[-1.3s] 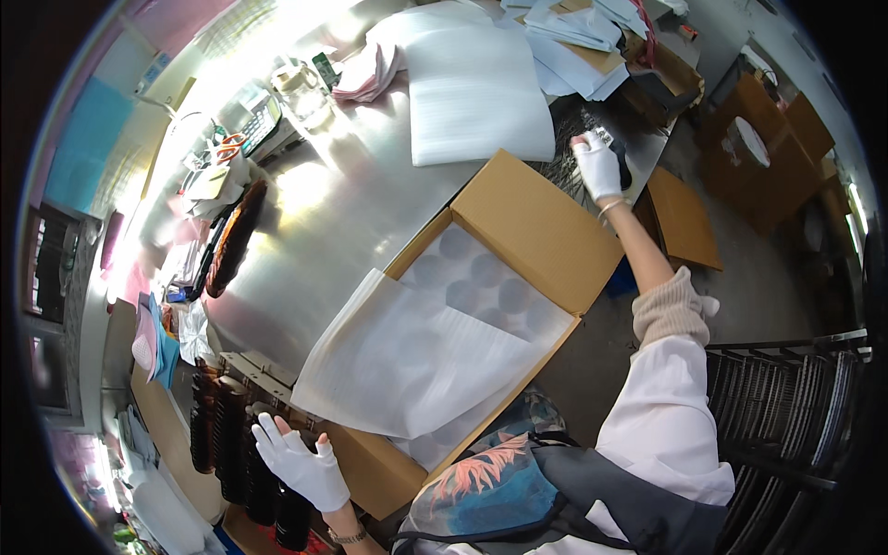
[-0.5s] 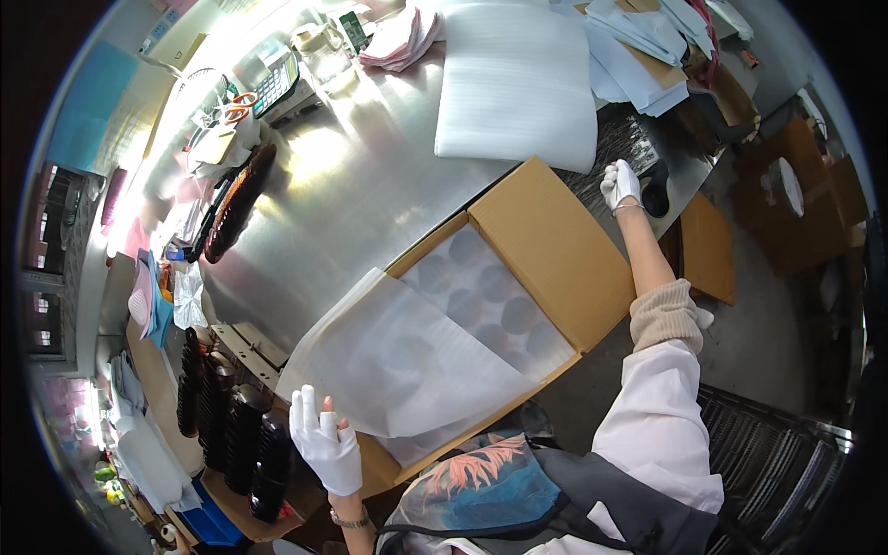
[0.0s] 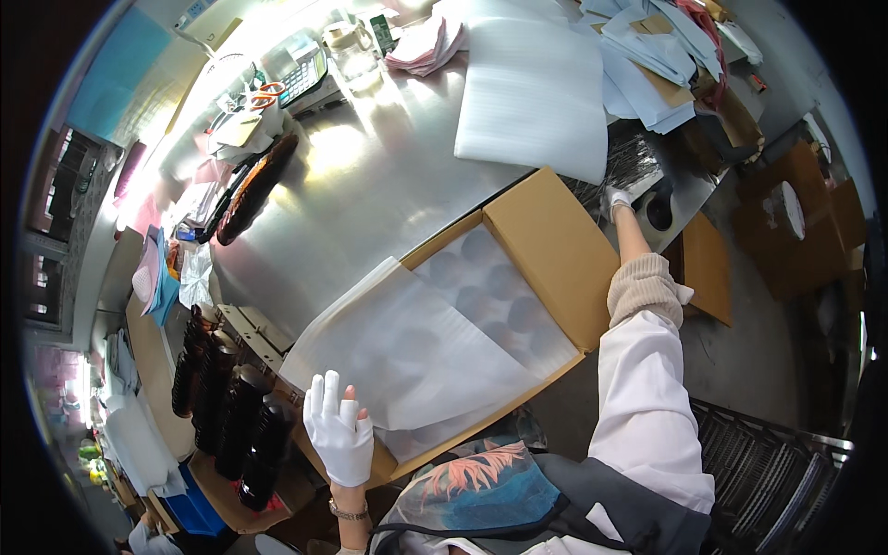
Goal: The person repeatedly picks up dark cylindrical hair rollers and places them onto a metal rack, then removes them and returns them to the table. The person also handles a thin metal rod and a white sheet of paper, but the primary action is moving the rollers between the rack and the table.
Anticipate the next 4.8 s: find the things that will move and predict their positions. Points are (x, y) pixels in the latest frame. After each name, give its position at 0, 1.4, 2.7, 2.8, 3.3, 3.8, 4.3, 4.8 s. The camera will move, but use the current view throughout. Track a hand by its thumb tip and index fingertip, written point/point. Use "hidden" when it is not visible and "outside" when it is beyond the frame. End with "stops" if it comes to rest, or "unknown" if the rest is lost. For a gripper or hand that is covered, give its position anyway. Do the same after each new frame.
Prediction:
thin metal rod: hidden hidden (632, 172) (634, 160) (532, 169) (356, 207) (286, 484) (299, 498)
left hand: (356, 409)/(352, 389) (365, 413)/(362, 401) (378, 411)/(372, 407) (376, 419)/(371, 412) (359, 454)/(346, 447) (347, 471)/(340, 462) (285, 491)/(301, 476) (265, 517)/(271, 507)
right hand: (603, 186)/(602, 191) (579, 168)/(582, 177) (635, 168)/(626, 168) (634, 154)/(627, 155) (421, 192)/(427, 191) (380, 228)/(385, 228) (340, 480)/(355, 478) (361, 450)/(368, 449)

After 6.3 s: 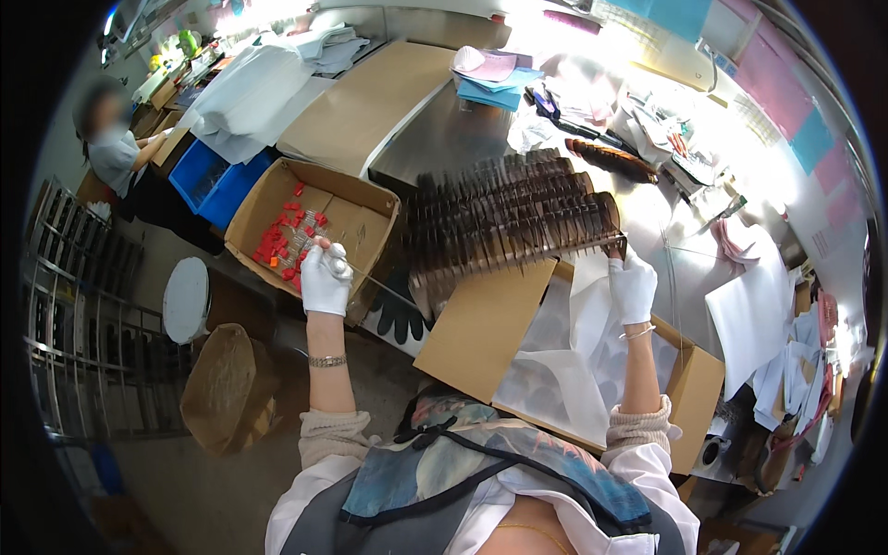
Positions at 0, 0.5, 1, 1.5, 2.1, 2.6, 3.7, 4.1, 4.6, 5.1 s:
metal rack of dark brown lenses: (511, 222) (502, 250) (502, 256) (510, 252) (546, 221) (547, 221) (551, 222) (559, 198) stops
thin metal rod: (372, 282) (405, 321) (426, 345) (412, 309) (439, 272) (438, 267) (437, 248) (420, 246) (393, 260) (424, 250)
translucent white foam sheet: (576, 347) (576, 347) (576, 347) (576, 347) (601, 358) (636, 346) stops
left hand: (315, 237)/(323, 241) (405, 308)/(409, 301) (424, 308)/(431, 311) (408, 292)/(410, 308) (436, 233)/(441, 239) (438, 232)/(439, 240) (441, 231)/(440, 235) (406, 200)/(414, 201) (344, 242)/(353, 241) (358, 238)/(365, 238)
right hand: (612, 255)/(614, 246) (603, 281)/(601, 269) (602, 285)/(601, 275) (598, 302)/(599, 306) (635, 328)/(639, 324) (599, 277)/(596, 247) (615, 294)/(620, 291) (638, 265)/(641, 271) (636, 274)/(640, 278) (639, 270)/(643, 280)

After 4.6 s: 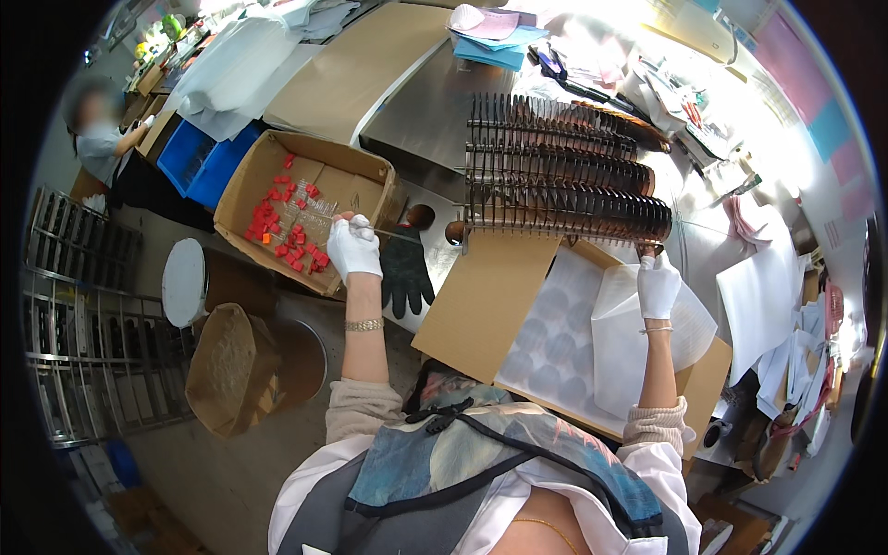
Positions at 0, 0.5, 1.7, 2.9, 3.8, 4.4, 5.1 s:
thin metal rod: (388, 232) (421, 220) (421, 220) (432, 226) (435, 227) (437, 228) (448, 237)
left hand: (335, 216)/(344, 214) (351, 210)/(357, 209) (344, 208)/(357, 208) (380, 215)/(393, 220) (377, 222)/(395, 222) (389, 219)/(398, 221) (397, 226)/(401, 227)
right hand: (647, 249)/(651, 254) (651, 245)/(654, 257) (652, 245)/(656, 255) (649, 246)/(652, 250) (651, 249)/(652, 256) (650, 248)/(652, 258) (627, 254)/(633, 260)

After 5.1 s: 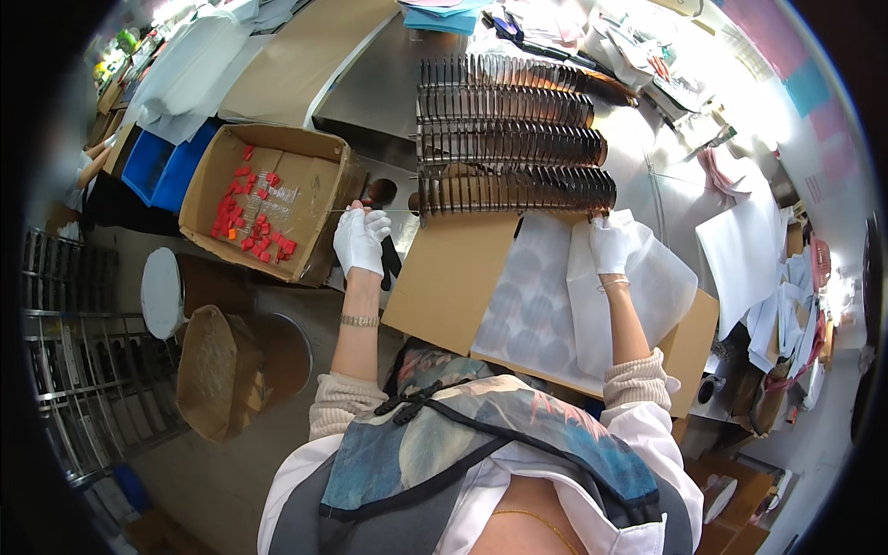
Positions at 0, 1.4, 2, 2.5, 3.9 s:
thin metal rod: (409, 210) (384, 205) hidden hidden hidden
left hand: (355, 204)/(360, 204) (318, 203)/(340, 193) (412, 226)/(393, 224) (415, 222)/(404, 227) (373, 222)/(378, 215)
right hand: (598, 210)/(605, 216) (542, 194)/(548, 160) (595, 171)/(590, 168) (598, 172)/(590, 165) (660, 208)/(663, 213)

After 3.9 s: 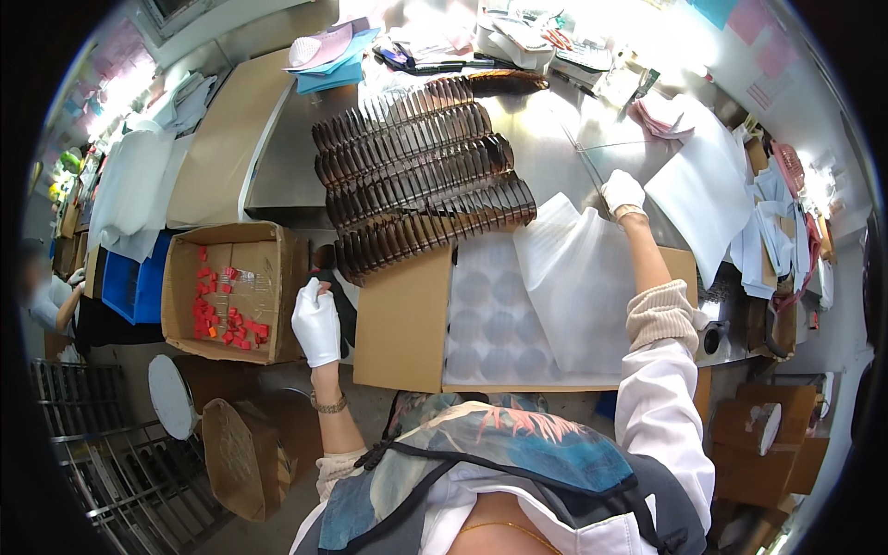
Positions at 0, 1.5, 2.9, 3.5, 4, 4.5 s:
thin metal rod: (594, 173) (606, 154) (309, 244) (309, 240) (287, 235) (306, 233)
left hand: (319, 294)/(322, 286) (357, 284)/(365, 269) (271, 258)/(276, 250) (270, 253)/(279, 248) (276, 231)/(285, 228) (274, 228)/(283, 225)
right hand: (600, 178)/(606, 182) (603, 166)/(596, 163) (518, 138)/(513, 141) (584, 155)/(575, 162) (574, 161)/(566, 166) (566, 162)/(558, 171)

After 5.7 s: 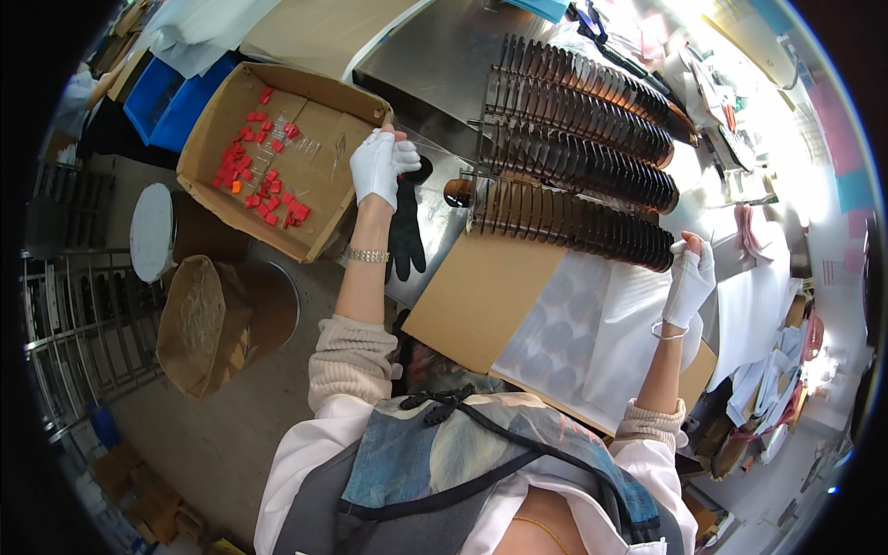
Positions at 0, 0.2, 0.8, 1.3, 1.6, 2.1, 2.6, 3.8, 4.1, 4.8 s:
thin metal rod: (437, 150) (440, 149) (446, 153) (446, 156) (447, 156) (432, 155) (434, 164) (418, 161) (432, 163) hidden
left hand: (388, 129)/(400, 134) (388, 126)/(402, 132) (408, 136)/(416, 137) (390, 140)/(399, 143) (395, 141)/(405, 142) (424, 153)/(438, 153) (388, 148)/(397, 152) (399, 152)/(410, 155) (407, 152)/(416, 155) (428, 152)/(437, 151)
right hand: (694, 235)/(681, 233) (694, 238)/(682, 236) (693, 237)/(682, 235) (693, 240)/(681, 237) (691, 233)/(680, 231) (689, 231)/(677, 227) (698, 213)/(689, 210) (604, 178)/(599, 146) (607, 195)/(590, 152) (661, 182)/(656, 165)

